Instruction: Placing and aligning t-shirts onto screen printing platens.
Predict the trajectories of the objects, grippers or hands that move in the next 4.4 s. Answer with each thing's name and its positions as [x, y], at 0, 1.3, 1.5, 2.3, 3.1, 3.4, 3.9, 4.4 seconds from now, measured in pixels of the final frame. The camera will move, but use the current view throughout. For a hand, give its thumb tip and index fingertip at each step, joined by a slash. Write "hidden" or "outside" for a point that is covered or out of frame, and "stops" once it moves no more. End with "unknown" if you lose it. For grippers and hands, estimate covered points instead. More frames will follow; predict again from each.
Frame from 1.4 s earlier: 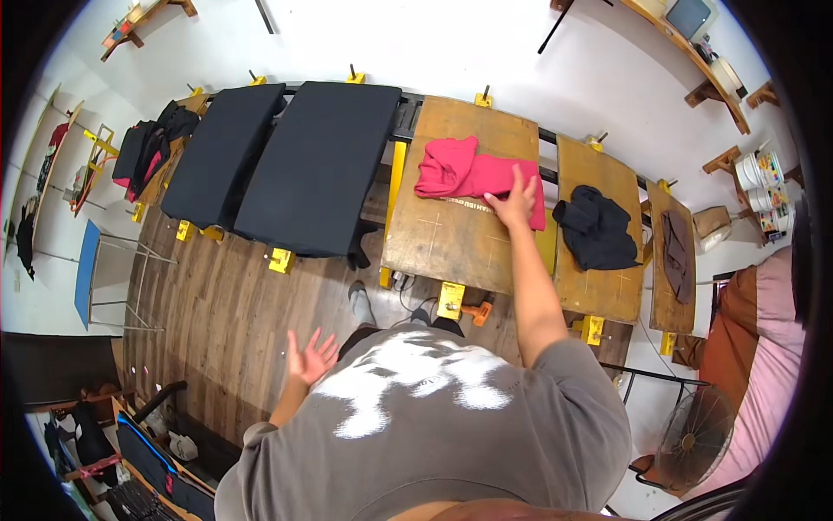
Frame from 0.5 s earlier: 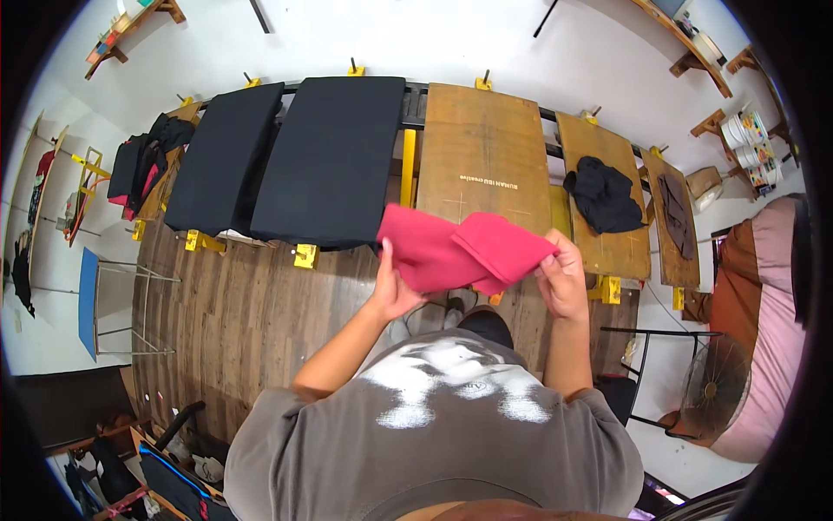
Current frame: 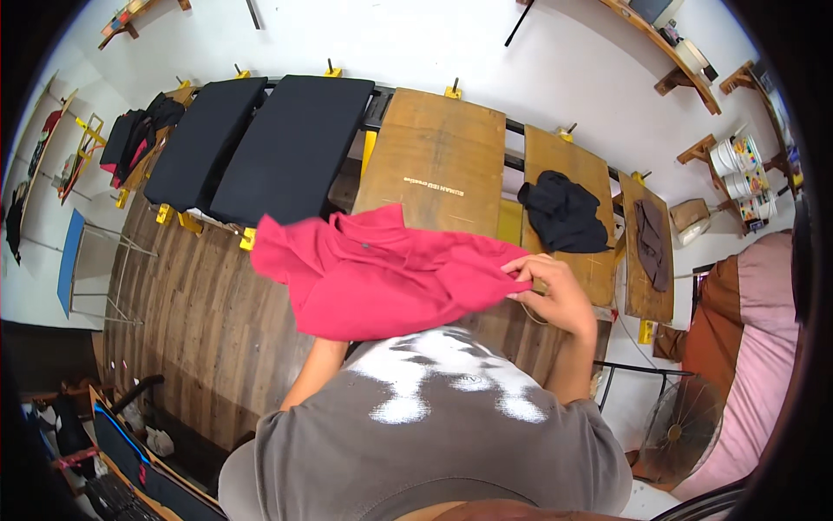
red t-shirt: [384, 274] [452, 186] [449, 188] [458, 203] [453, 195] [418, 287] [458, 96] [435, 179]
left hand: [324, 248]/[370, 230] [431, 128]/[421, 116] [432, 278]/[435, 235] [405, 281]/[407, 272] [358, 211]/[364, 216] [222, 261]/[247, 256] outside [301, 252]/[294, 248]
right hand: [515, 293]/[532, 284] [503, 234]/[480, 230] [468, 255]/[463, 269] [512, 254]/[529, 248] [520, 268]/[524, 252] [601, 352]/[606, 359] [699, 97]/[691, 90] [539, 288]/[542, 286]

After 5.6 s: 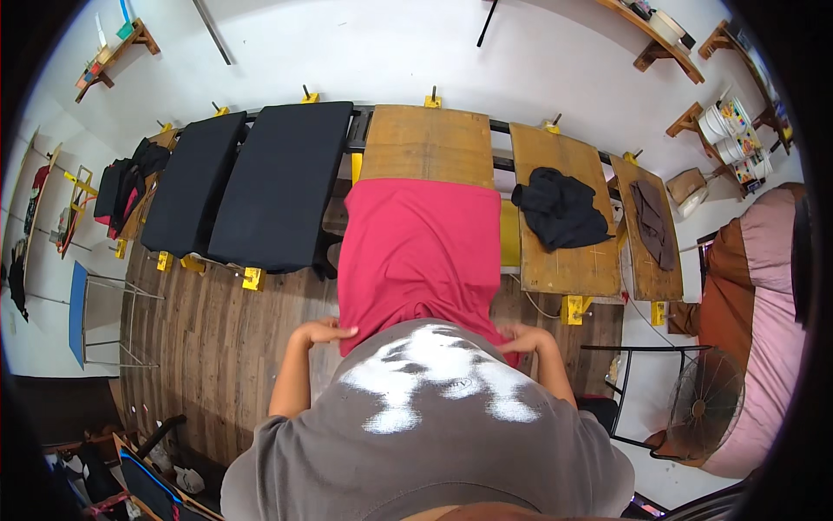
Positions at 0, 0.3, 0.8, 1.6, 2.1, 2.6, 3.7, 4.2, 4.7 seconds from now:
red t-shirt: [420, 254] [421, 244] [420, 282] [421, 294] [431, 370] [408, 356] [411, 490] [405, 472] [400, 447]
left hand: [358, 331]/[351, 331] [350, 262]/[356, 272] [353, 296]/[362, 301] [343, 272]/[358, 272] [218, 386]/[214, 376] [209, 354]/[202, 341] unknown
right hand: [491, 343]/[497, 332] [482, 265]/[477, 276] [490, 296]/[482, 296] [502, 285]/[498, 281] [635, 357]/[614, 337] [610, 353]/[609, 326] [726, 480]/[742, 459] [752, 427]/[746, 436] [725, 428]/[743, 381]

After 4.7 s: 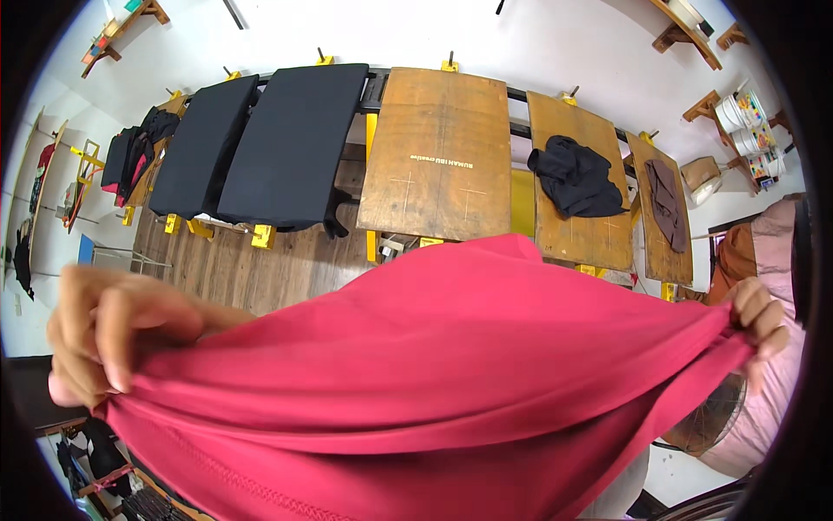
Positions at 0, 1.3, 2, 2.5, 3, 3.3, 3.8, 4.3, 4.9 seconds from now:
red t-shirt: [423, 378] [410, 311] [352, 351] [409, 271] [425, 269] [427, 257] [429, 247] [431, 230] [438, 198]
left hand: [64, 386]/[102, 396] [325, 365]/[334, 368] [296, 364]/[303, 341] [350, 258]/[357, 227] [354, 260]/[362, 239] [361, 239]/[354, 241] [361, 223]/[347, 215] [355, 189]/[347, 193] [380, 110]/[366, 115]
right hand: [736, 408]/[756, 359] [465, 333]/[455, 331] [419, 340]/[417, 337] [486, 283]/[488, 253] [507, 285]/[507, 268] [515, 267]/[520, 256] [509, 233]/[529, 226] [505, 180]/[521, 188] [521, 120]/[523, 130]

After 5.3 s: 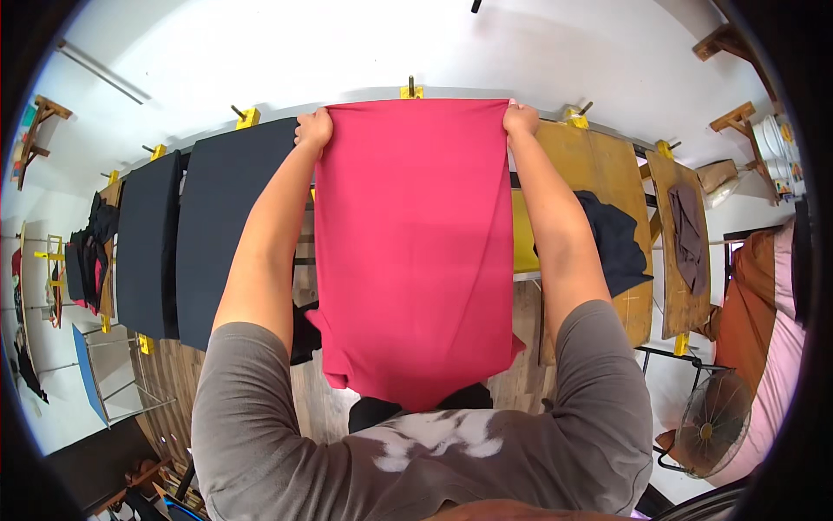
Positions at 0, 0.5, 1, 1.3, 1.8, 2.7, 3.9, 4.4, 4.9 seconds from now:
left hand: [324, 110]/[308, 119] [331, 108]/[318, 115] [297, 223]/[290, 211] [354, 349]/[332, 320] [320, 342]/[319, 338] [290, 351]/[299, 358] [336, 359]/[336, 369] [310, 341]/[330, 340] [299, 345]/[316, 338]
right hand: [508, 101]/[506, 112] [496, 98]/[503, 106] [491, 195]/[503, 183] [482, 298]/[502, 268] [510, 330]/[524, 315] [524, 342]/[521, 348] [531, 343]/[527, 343] [510, 331]/[493, 337] [520, 340]/[510, 346]

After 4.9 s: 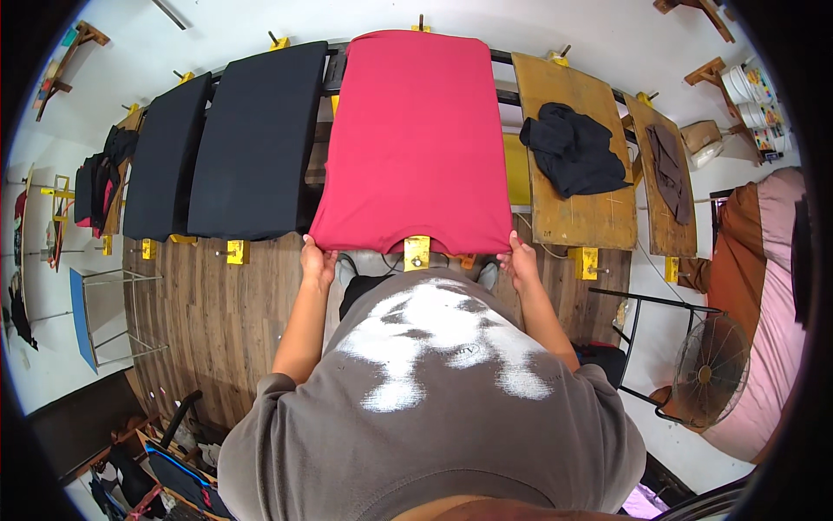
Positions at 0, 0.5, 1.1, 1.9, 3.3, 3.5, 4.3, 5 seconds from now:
left hand: [304, 234]/[321, 229] [303, 242]/[317, 239] [312, 236]/[326, 242] [393, 238]/[390, 249] [386, 242]/[387, 258] [373, 246]/[376, 260] [391, 235]/[392, 246] [385, 243]/[380, 251]
right hand: [513, 231]/[504, 241] [514, 238]/[501, 253] [509, 238]/[496, 253] [453, 240]/[451, 246] [456, 242]/[453, 250] [458, 248]/[453, 258] [452, 238]/[446, 246] [460, 247]/[460, 246]

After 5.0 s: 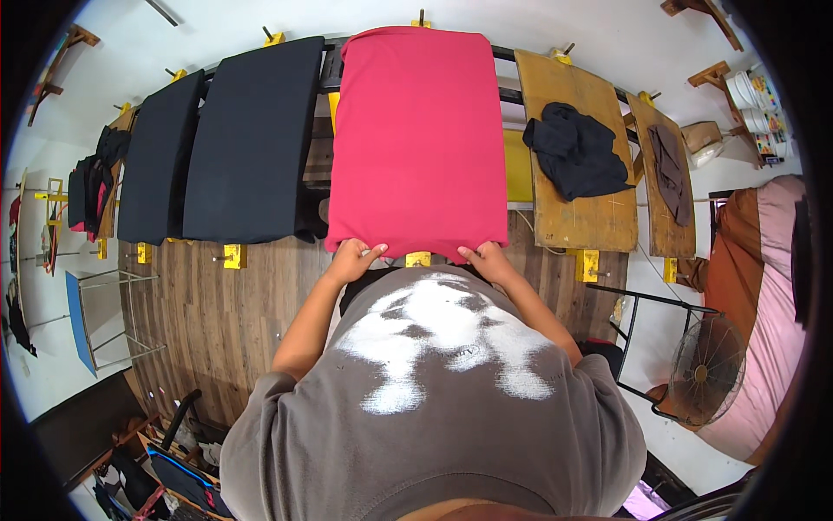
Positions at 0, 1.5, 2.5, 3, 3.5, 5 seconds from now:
left hand: [386, 245]/[380, 254] [371, 246]/[369, 256] [321, 237]/[329, 246] [328, 246]/[337, 252] [402, 251]/[413, 244] [321, 225]/[335, 236]
right hand: [461, 249]/[462, 248] [468, 251]/[466, 254] [517, 238]/[506, 249] [505, 248]/[497, 257] [443, 247]/[430, 243] [499, 228]/[479, 244]

